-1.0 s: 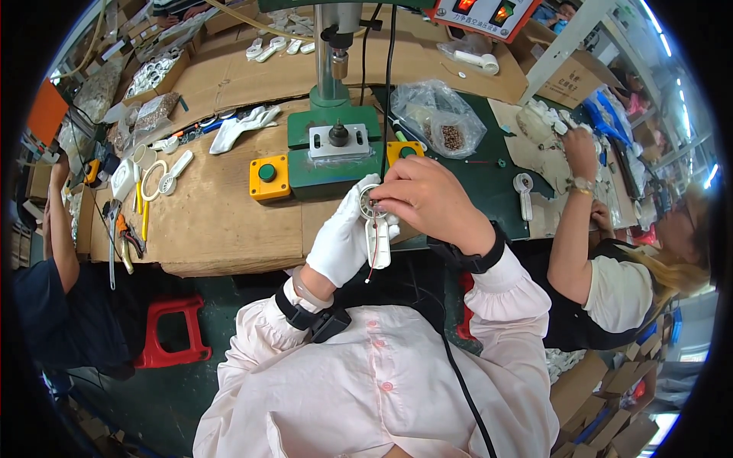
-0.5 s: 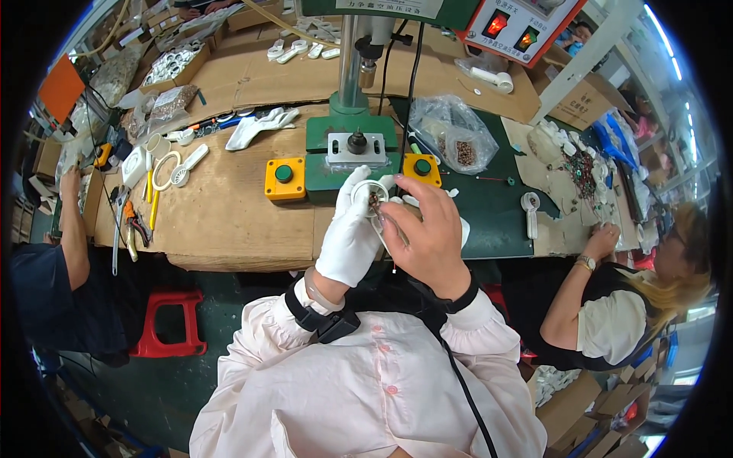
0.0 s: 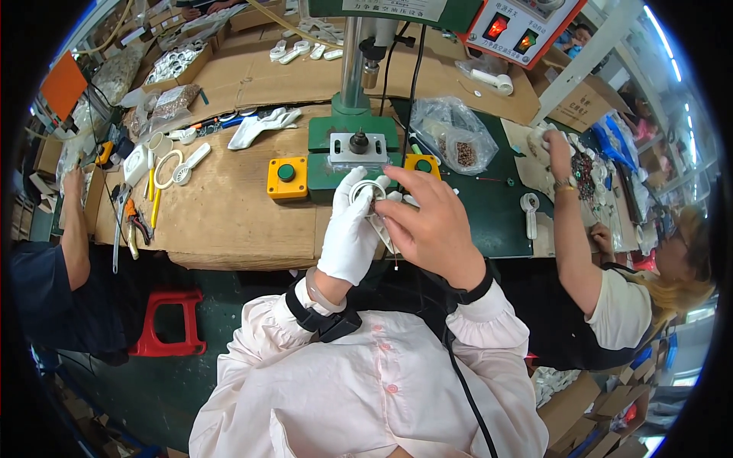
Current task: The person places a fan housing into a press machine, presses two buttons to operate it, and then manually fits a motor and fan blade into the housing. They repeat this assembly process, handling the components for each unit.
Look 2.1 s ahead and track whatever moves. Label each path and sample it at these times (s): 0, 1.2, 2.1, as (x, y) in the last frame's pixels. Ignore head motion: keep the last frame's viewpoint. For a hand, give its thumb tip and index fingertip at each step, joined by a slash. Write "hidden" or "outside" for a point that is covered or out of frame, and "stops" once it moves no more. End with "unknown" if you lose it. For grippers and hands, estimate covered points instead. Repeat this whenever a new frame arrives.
right hand: (393, 219)/(388, 207) (398, 227)/(393, 217) (376, 219)/(378, 213)

